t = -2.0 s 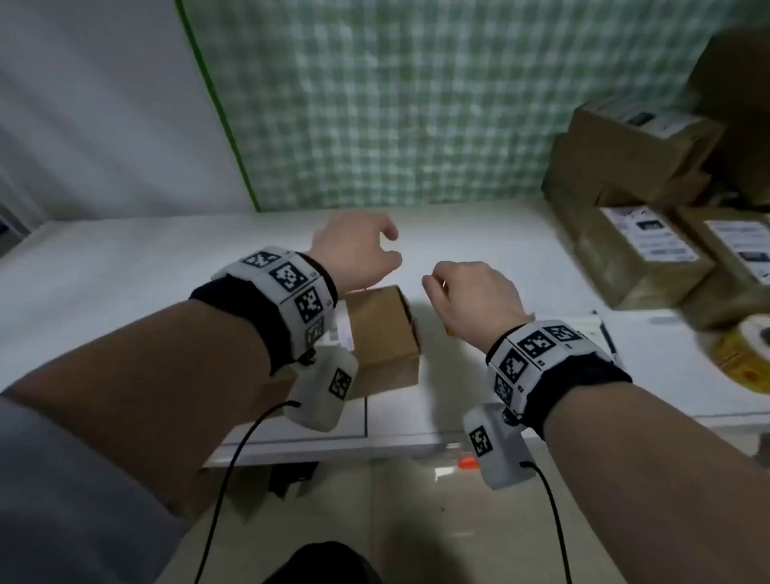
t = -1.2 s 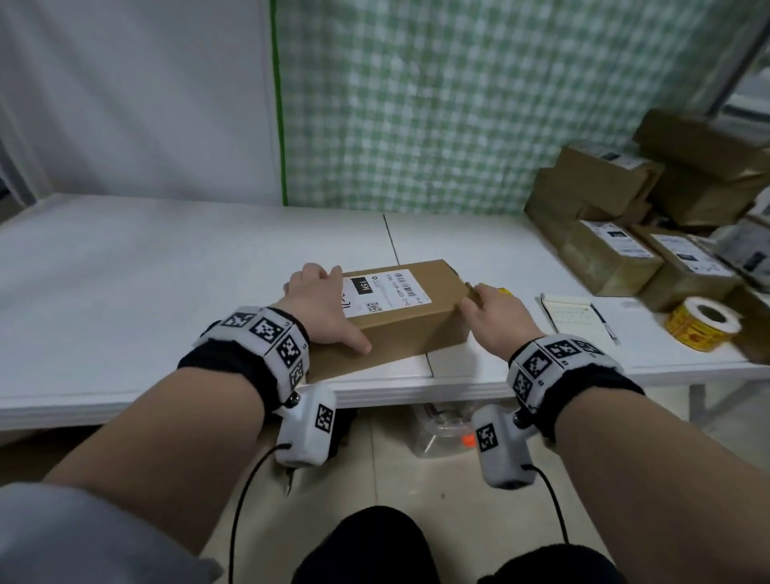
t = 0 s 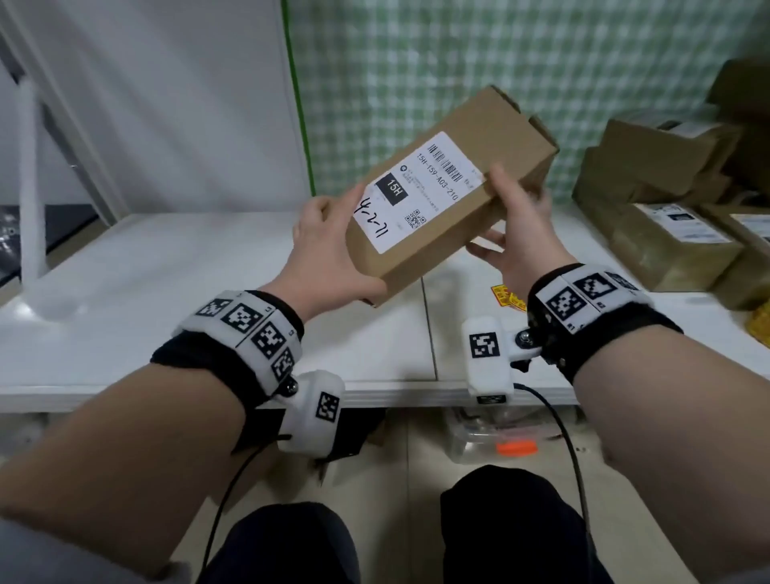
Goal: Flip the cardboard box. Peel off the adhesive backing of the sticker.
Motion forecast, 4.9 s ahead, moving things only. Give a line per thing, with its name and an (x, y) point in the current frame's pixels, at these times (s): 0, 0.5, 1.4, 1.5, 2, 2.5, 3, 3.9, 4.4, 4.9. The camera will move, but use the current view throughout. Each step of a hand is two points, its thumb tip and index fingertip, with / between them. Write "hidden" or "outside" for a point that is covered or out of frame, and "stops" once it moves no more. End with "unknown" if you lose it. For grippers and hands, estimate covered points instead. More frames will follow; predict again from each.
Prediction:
long cardboard box with shipping label: (448, 193) (419, 256) (388, 264) (388, 264) (390, 267) (390, 313) stops
yellow and red fragile sticker: (505, 295) (505, 295) (505, 295) (513, 292) (509, 243) (460, 241) (447, 234) (438, 287) (423, 298) (442, 286)
left hand: (385, 286)/(361, 184) (362, 271)/(371, 231) (388, 275)/(403, 228) (389, 277)/(403, 228) (424, 296)/(407, 233) (460, 241)/(449, 256) (435, 235)/(429, 254) (458, 258)/(458, 255) (430, 311)/(431, 285) (430, 277)/(441, 275)
right hand: (487, 167)/(515, 180) (484, 199)/(497, 227) (523, 299)/(526, 297) (520, 308)/(527, 299) (508, 238)/(496, 243) (466, 242)/(464, 243) (462, 262)/(464, 259) (459, 266)/(464, 269) (459, 281)/(462, 281) (449, 277)/(449, 291)

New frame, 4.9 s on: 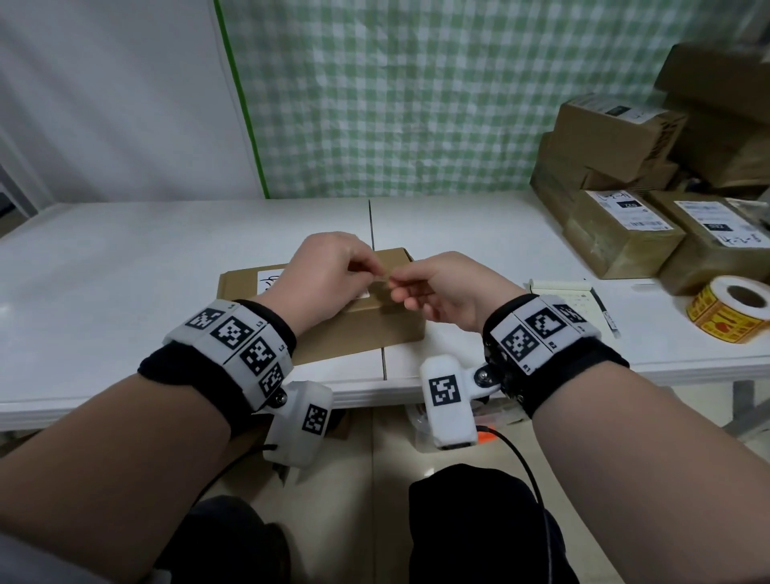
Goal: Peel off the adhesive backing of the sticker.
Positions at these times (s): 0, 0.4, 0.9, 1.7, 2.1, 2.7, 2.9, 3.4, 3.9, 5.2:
yellow and red fragile sticker: (383, 282) (399, 258) (407, 255) (410, 264) (413, 264) (421, 260) (422, 256) (424, 254) (424, 241) (432, 242)
left hand: (370, 273)/(383, 270) (388, 257)/(395, 255) (401, 251)/(408, 253) (406, 263)/(405, 270) (410, 260)/(403, 277) (412, 249)/(420, 264) (418, 243)/(422, 260) (426, 234)/(419, 253) (418, 224)/(416, 234) (440, 228)/(436, 236)
right hand: (391, 272)/(390, 287) (400, 263)/(396, 265) (411, 257)/(408, 264) (413, 270)/(414, 281) (412, 268)/(413, 281) (425, 255)/(429, 262) (416, 232)/(426, 260) (413, 232)/(429, 251) (428, 214)/(443, 239) (439, 214)/(451, 233)

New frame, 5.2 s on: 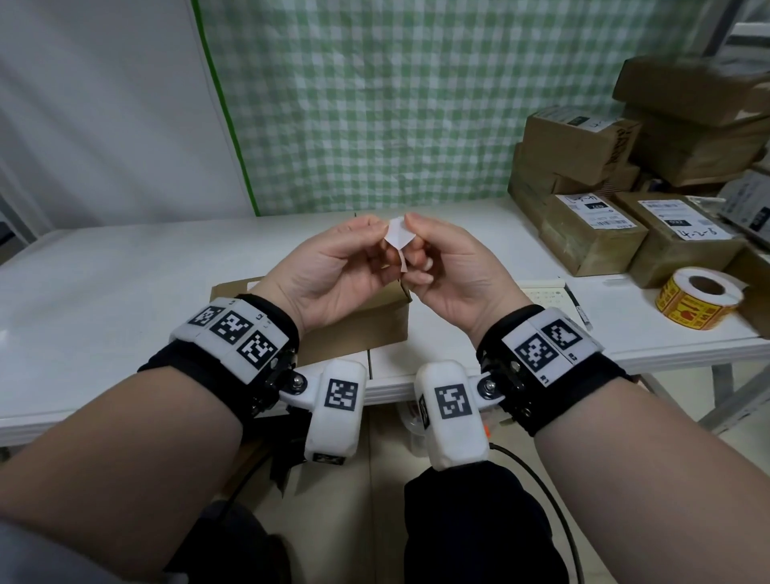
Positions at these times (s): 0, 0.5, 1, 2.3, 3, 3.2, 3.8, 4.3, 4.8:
yellow and red fragile sticker: (399, 244) (393, 265) (393, 269) (394, 247) (398, 258) (398, 250) (388, 242) (384, 248) (380, 250)
left hand: (403, 232)/(404, 240) (379, 243)/(389, 254) (392, 243)/(398, 265) (396, 245)/(405, 257) (394, 220)/(399, 252) (396, 223)/(406, 242) (383, 239)/(397, 241) (390, 223)/(390, 256) (389, 244)/(403, 246)
right hand: (405, 219)/(412, 234) (386, 233)/(406, 273) (387, 245)/(400, 267) (405, 221)/(416, 253) (392, 236)/(402, 257) (395, 228)/(407, 246) (400, 236)/(418, 251) (384, 233)/(396, 257) (390, 236)/(393, 257)

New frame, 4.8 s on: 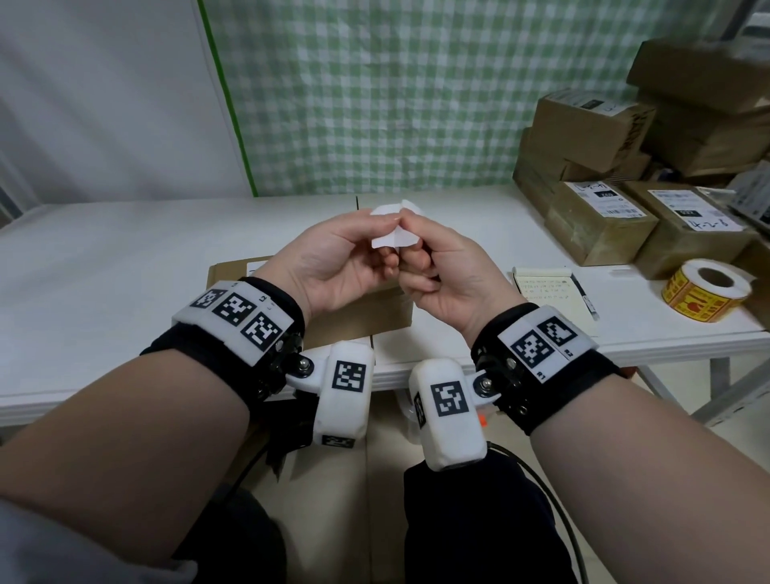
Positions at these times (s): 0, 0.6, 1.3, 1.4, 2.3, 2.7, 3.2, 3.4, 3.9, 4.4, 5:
yellow and red fragile sticker: (391, 229) (388, 239) (395, 250) (395, 247) (390, 265) (388, 277) (390, 257) (391, 246) (385, 265) (382, 254) (389, 256)
white sticker backing paper: (410, 217) (407, 237) (411, 246) (412, 244) (411, 270) (407, 279) (409, 258) (411, 246) (412, 250) (410, 247) (419, 256)
left hand: (400, 223)/(415, 225) (400, 239)/(412, 228) (401, 224)/(415, 238) (398, 226)/(409, 240) (388, 243)/(391, 250) (410, 240)/(408, 266) (397, 231)/(404, 238) (392, 222)/(389, 231) (391, 241)/(399, 236) (395, 239)/(396, 249) (401, 239)/(403, 246)
right hand: (401, 215)/(405, 237) (400, 201)/(396, 236) (390, 226)/(407, 245) (391, 223)/(402, 241) (393, 235)/(405, 258) (389, 248)/(399, 264) (401, 226)/(418, 245) (412, 219)/(423, 236) (389, 251)/(398, 256) (393, 238)/(413, 262) (402, 223)/(403, 245)

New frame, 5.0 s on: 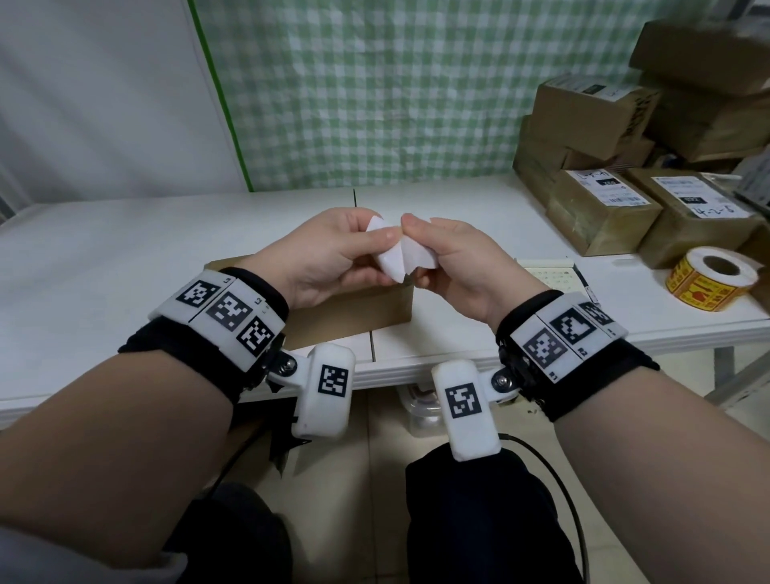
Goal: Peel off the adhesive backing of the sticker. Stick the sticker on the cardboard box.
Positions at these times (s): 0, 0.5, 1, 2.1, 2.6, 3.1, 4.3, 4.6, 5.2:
yellow and red fragile sticker: (386, 250) (390, 244) (390, 244) (377, 237) (375, 239) (386, 274) (354, 324) (350, 320) (348, 319)
white sticker backing paper: (417, 250) (425, 241) (427, 243) (450, 236) hidden hidden (454, 303) stops
left hand: (399, 233)/(400, 241) (397, 227)/(402, 232) (402, 224)/(409, 241) (398, 243)/(404, 232) (396, 259)/(391, 243) (381, 296)/(402, 263) (366, 318)/(345, 279) (344, 310)/(342, 277) (326, 306)/(343, 279)
right hand: (399, 216)/(401, 240) (408, 214)/(410, 231) (394, 242)/(405, 251) (433, 225)/(451, 231) (447, 271)/(457, 271) (392, 277)/(397, 286) (359, 316)/(363, 326) (356, 313)/(360, 324) (360, 308)/(372, 319)

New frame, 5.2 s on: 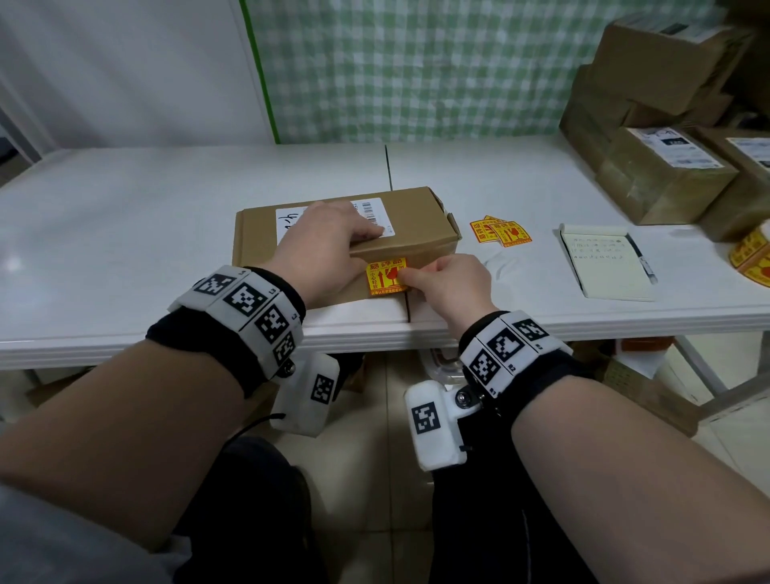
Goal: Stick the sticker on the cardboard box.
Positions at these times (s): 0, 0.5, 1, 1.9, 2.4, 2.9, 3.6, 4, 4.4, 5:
long cardboard box with shipping label: (346, 244) (344, 245) (342, 242) (341, 230) (339, 227) (341, 226) (332, 217) (336, 216) (331, 215) (341, 225)
yellow and red fragile sticker: (386, 276) (388, 276) (385, 265) (381, 234) (379, 228) (379, 224) (373, 212) (372, 209) (371, 207) (379, 222)
left hand: (364, 260)/(382, 234) (383, 264)/(384, 232) (375, 275)/(348, 204) (358, 232)/(336, 192) (356, 224)/(334, 191) (357, 222)/(336, 191) (344, 190)/(337, 196) (338, 171)/(326, 197) (337, 168)/(322, 194) (341, 185)/(334, 196)
right hand: (399, 265)/(410, 278) (425, 231)/(423, 212) (358, 257)/(412, 206) (382, 240)/(413, 184) (358, 246)/(405, 159) (407, 182)/(444, 144) (398, 145)/(416, 121) (356, 150)/(371, 121) (385, 159)/(392, 135) (416, 168)/(418, 202)

